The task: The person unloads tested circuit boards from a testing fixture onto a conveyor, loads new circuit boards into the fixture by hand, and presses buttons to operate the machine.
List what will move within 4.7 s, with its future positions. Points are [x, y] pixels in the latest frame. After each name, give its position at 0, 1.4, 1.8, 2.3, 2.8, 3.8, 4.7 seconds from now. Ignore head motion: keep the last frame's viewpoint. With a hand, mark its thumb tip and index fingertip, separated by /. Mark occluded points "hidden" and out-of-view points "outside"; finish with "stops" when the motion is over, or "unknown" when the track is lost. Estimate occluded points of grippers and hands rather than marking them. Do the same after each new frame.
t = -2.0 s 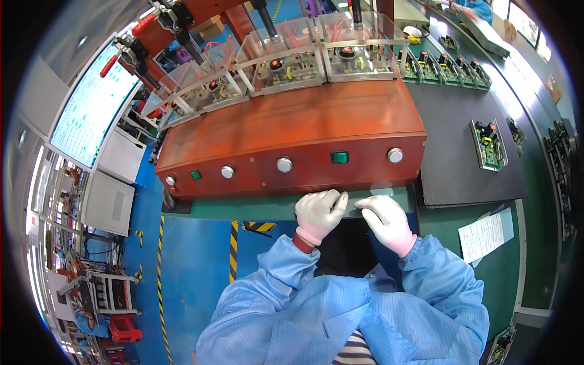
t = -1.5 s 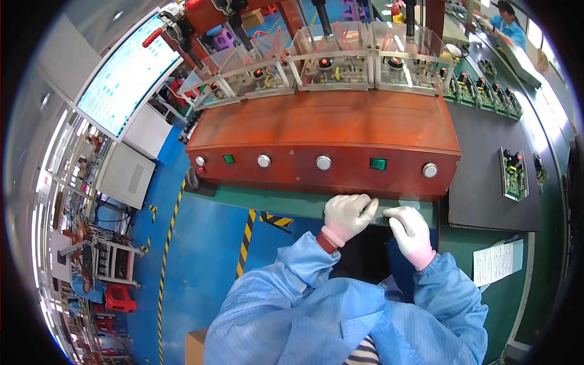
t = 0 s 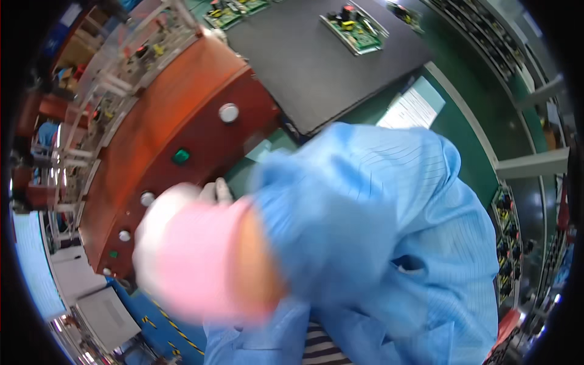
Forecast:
green circuit board with metal side rails: [404, 16] [404, 16] [404, 16] [404, 16] [404, 16] [425, 36] [385, 29]
left hand: [220, 185]/[222, 193] [237, 178]/[235, 189] [230, 173]/[232, 184] [234, 173]/[235, 183] [224, 183]/[225, 191] [228, 192]/[228, 199] [225, 181]/[225, 189]
right hand: [205, 220]/[221, 218] [244, 208]/[239, 204] [261, 178]/[259, 179] [262, 180]/[259, 180] [250, 188]/[254, 185] [428, 39]/[423, 31] [385, 15]/[393, 10]

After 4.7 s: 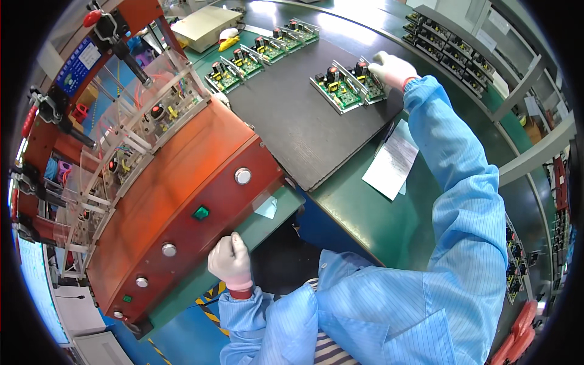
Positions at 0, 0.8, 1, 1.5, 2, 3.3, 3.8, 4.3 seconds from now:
green circuit board with metal side rails: [338, 89] [268, 93] [246, 97] [230, 110] stops
green circuit board with metal side rails: [368, 81] [303, 71] [274, 74] [262, 80] [266, 83] stops
left hand: [233, 235]/[234, 242] [239, 236]/[238, 242] [239, 235]/[239, 241] [239, 234]/[238, 238] [242, 228]/[242, 236] stops
right hand: [367, 67]/[373, 60] [284, 94]/[292, 81] [262, 96]/[270, 82] [254, 105]/[256, 80] [271, 244]/[254, 242] [270, 243]/[254, 243] unknown

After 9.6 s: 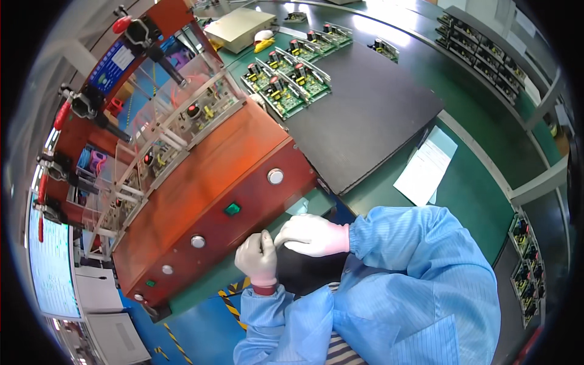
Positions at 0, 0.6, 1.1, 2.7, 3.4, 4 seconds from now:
green circuit board with metal side rails: [157, 160] [157, 160] [157, 160] [170, 185] [372, 153] [476, 207]
left hand: [265, 234]/[263, 238] [264, 234]/[263, 239] [268, 232]/[266, 235] [218, 207]/[198, 194] [307, 268]/[308, 252] [311, 239]/[313, 233]
right hand: [288, 243]/[278, 242] [289, 245]/[280, 244] [292, 245]/[283, 244] [135, 181]/[118, 165] [357, 150]/[383, 128] [457, 111]/[458, 109]

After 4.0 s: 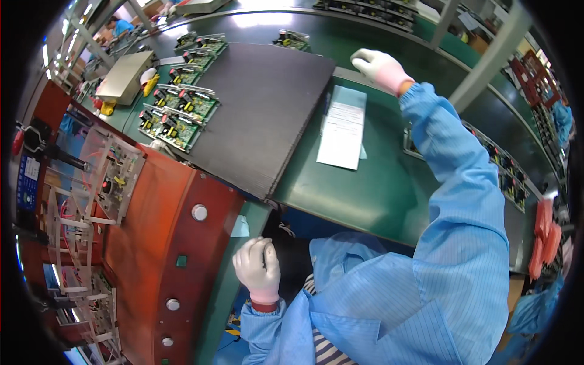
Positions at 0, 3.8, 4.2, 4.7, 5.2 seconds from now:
green circuit board with metal side rails: [194, 105] [112, 238] [112, 239] [110, 238] [102, 246]
left hand: [269, 248]/[268, 243] [157, 255]/[126, 242] [158, 255]/[129, 243] [157, 251]/[128, 236] [249, 248]/[219, 215]

